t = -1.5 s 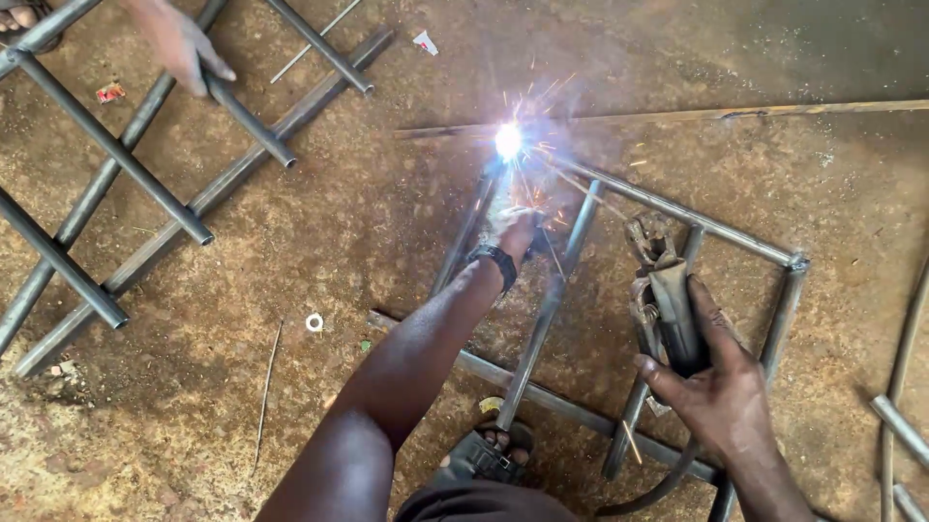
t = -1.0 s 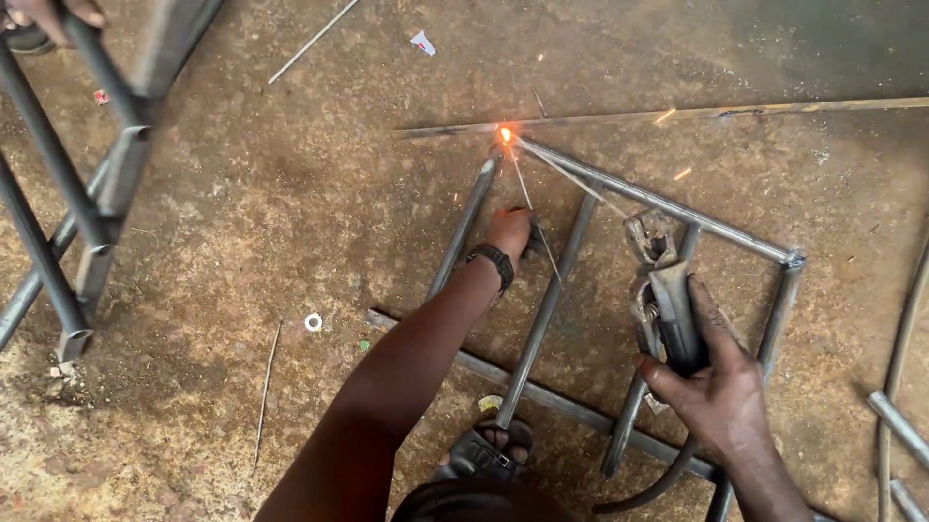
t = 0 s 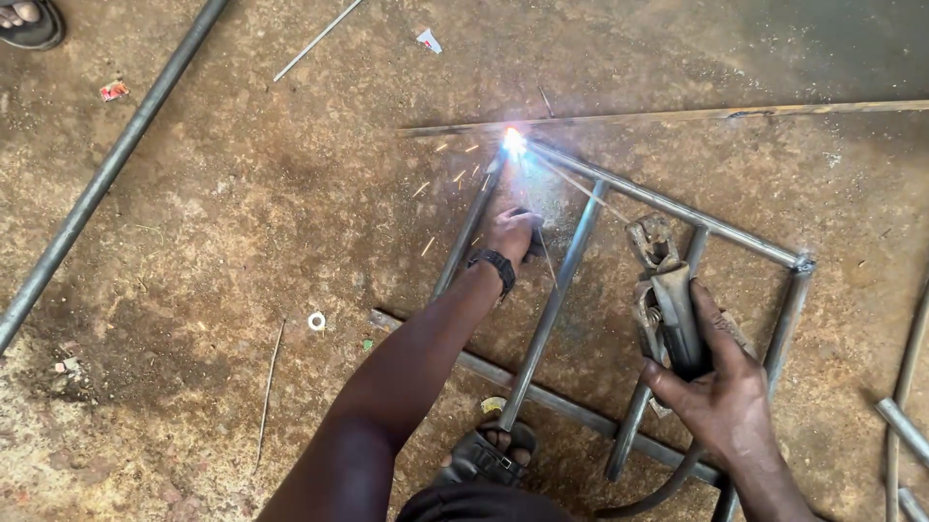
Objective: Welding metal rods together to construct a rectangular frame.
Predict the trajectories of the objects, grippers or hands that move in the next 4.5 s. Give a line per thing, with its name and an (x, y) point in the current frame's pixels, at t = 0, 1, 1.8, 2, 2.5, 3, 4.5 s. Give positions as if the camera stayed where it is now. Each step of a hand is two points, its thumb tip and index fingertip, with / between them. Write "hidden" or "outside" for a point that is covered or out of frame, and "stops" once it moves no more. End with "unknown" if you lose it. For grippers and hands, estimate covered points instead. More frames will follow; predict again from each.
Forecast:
welding electrode holder with electrode: (669, 297) (657, 322) (662, 310) (659, 311) (655, 315) stops
thin metal filler rod: (539, 228) (571, 304) (528, 219) stops
left hand: (537, 217)/(539, 220) (574, 315)/(581, 323) (534, 225)/(536, 225) (535, 227)/(538, 224) (531, 226)/(532, 223) stops
right hand: (652, 365)/(702, 291) (640, 374)/(692, 306) (635, 373)/(696, 301) (634, 374)/(694, 302) (638, 378)/(691, 305) (635, 375)/(681, 303) (642, 371)/(689, 307)

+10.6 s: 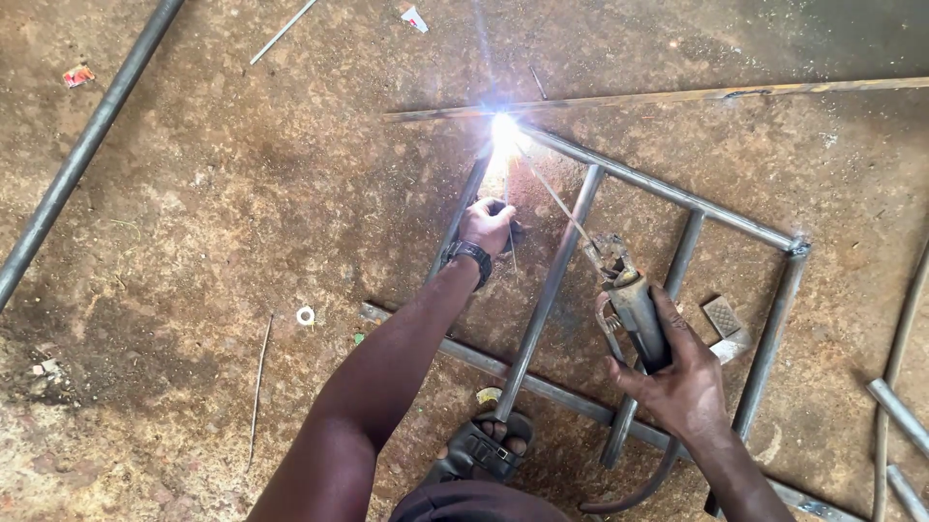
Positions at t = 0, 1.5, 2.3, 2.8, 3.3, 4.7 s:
welding electrode holder with electrode: (631, 302) (797, 351) (778, 357) (756, 367) (768, 363) (738, 356)
thin metal filler rod: (508, 206) hidden (568, 114) (582, 151) (583, 133) (592, 137)
left hand: (512, 208)/(513, 209) (515, 148)/(532, 139) (553, 126)/(553, 123) (571, 138)/(569, 129) (578, 124)/(568, 107) (583, 122)/(578, 119)
right hand: (611, 360)/(659, 290) (748, 413)/(839, 360) (732, 417)/(814, 363) (709, 417)/(790, 371) (722, 407)/(807, 370) (695, 404)/(772, 351)

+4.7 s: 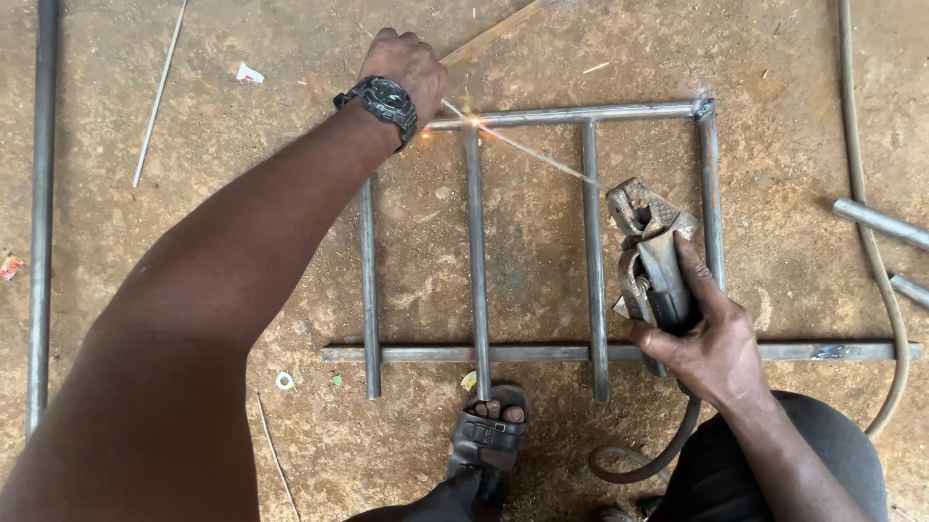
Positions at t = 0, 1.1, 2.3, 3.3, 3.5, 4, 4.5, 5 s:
thin metal filler rod: (440, 100) (435, 96) (438, 95) (438, 99) (439, 99) (440, 103) (435, 103) (421, 114)
right hand: (632, 326)/(685, 240) (632, 325)/(690, 239) (626, 324)/(687, 238) (620, 324)/(675, 244) (625, 321)/(687, 238) (619, 321)/(671, 238) (612, 324)/(669, 241) (621, 324)/(676, 242)

